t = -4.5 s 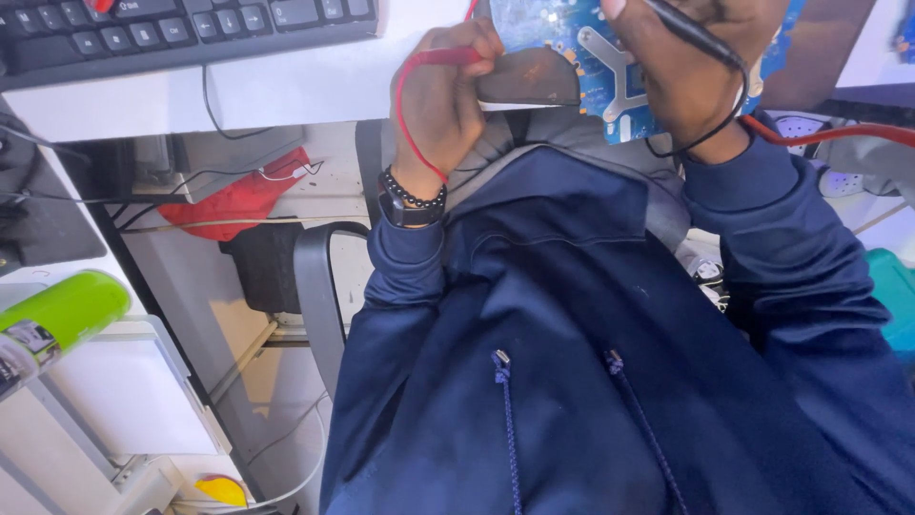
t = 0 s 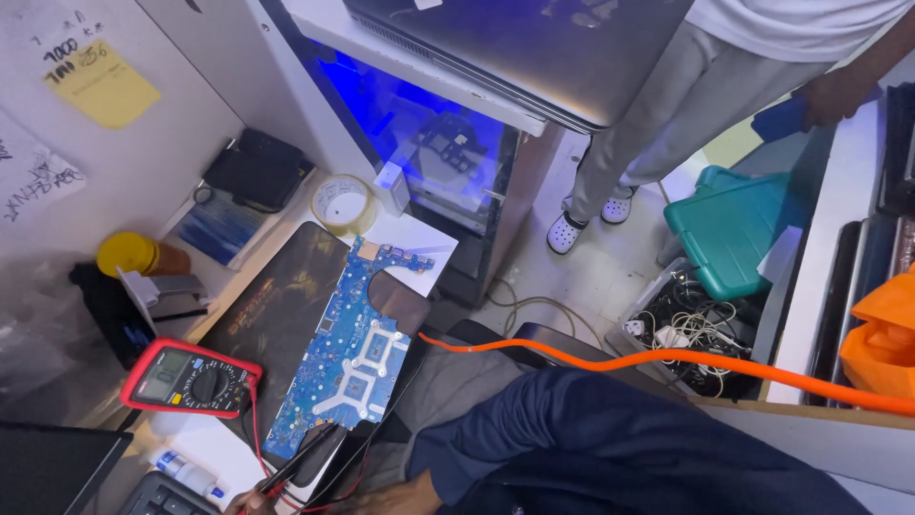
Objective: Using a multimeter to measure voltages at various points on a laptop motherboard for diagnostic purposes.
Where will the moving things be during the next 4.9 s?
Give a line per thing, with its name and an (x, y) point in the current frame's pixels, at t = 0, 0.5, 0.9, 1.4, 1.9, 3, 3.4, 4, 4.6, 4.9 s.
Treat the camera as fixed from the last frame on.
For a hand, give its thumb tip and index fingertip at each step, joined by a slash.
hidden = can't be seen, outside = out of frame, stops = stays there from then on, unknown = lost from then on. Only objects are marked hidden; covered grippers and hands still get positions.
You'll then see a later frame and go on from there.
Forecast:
red multimeter probe: hidden hidden hidden (251, 512) outside (251, 498) (251, 493) (259, 493) (258, 494) (281, 501)
black multimeter probe: hidden hidden hidden (302, 460) (306, 486) (331, 403) (335, 325) (337, 329) (341, 352) (320, 401)

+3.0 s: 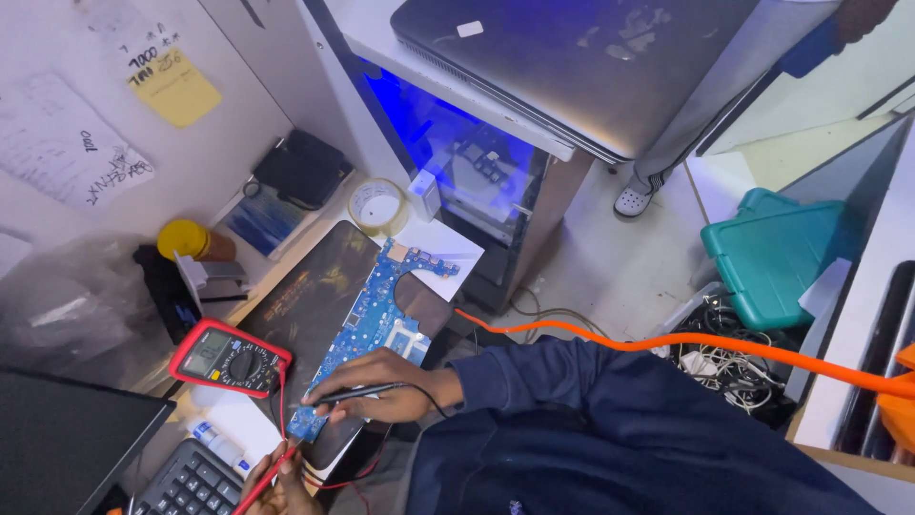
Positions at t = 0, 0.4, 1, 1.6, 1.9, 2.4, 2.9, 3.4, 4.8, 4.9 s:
red multimeter probe: (269, 475) (270, 470) (276, 471) (276, 472) (295, 481) (313, 476) (277, 474) (245, 396) (268, 500) (270, 502)
black multimeter probe: (347, 393) (357, 320) (359, 323) (361, 346) (338, 391) (342, 423) (382, 414) (359, 332) (310, 357) (305, 364)
left hand: (284, 455)/(267, 459) (280, 451)/(280, 452) (294, 448)/(288, 450) (304, 448)/(282, 452) (285, 487)/(298, 474) (338, 468)/(323, 465) (284, 463)/(285, 453) (255, 385)/(263, 372) (267, 497)/(278, 479) (268, 499)/(279, 481)
right hand: (337, 416)/(308, 399) (345, 330)/(340, 350) (334, 352)/(339, 359) (334, 371)/(334, 356) (340, 408)/(320, 410) (334, 437)/(318, 431) (355, 455)/(346, 443) (353, 346)/(353, 323) (294, 365)/(306, 361) (289, 376)/(299, 372)

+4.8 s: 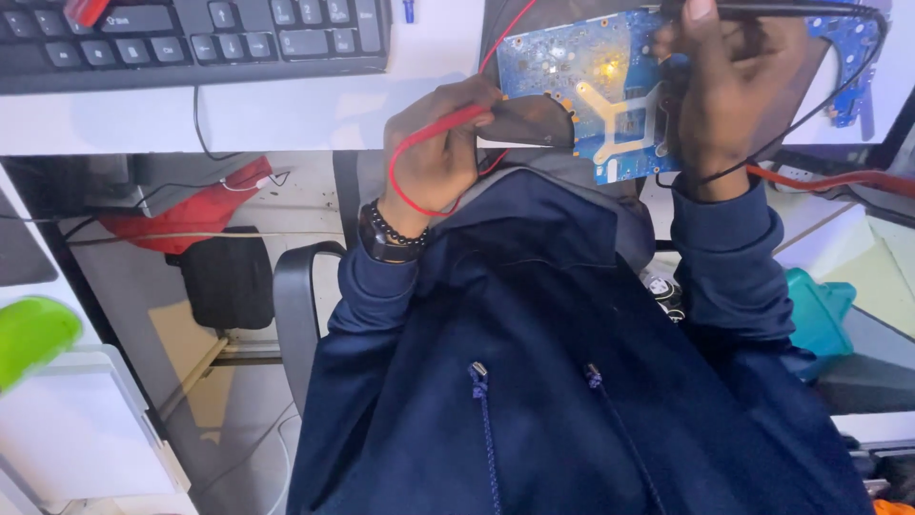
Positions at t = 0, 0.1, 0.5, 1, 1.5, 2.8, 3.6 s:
red multimeter probe: (455, 119) (455, 123) (456, 116) (493, 234) (492, 199) (412, 160) (385, 132)
black multimeter probe: (722, 9) (722, 17) (718, 109) (532, 218) (519, 191) (449, 167) (426, 140)
left hand: (455, 111)/(489, 109) (455, 116)/(489, 114) (462, 105)/(492, 113) (531, 227)/(542, 223) (530, 187)/(521, 196) (446, 128)/(445, 148) (417, 107)/(424, 124)
right hand: outside (682, 1)/(681, 10) (690, 50)/(669, 70) (609, 236)/(606, 218) (542, 195)/(533, 188) (496, 170)/(493, 142) outside

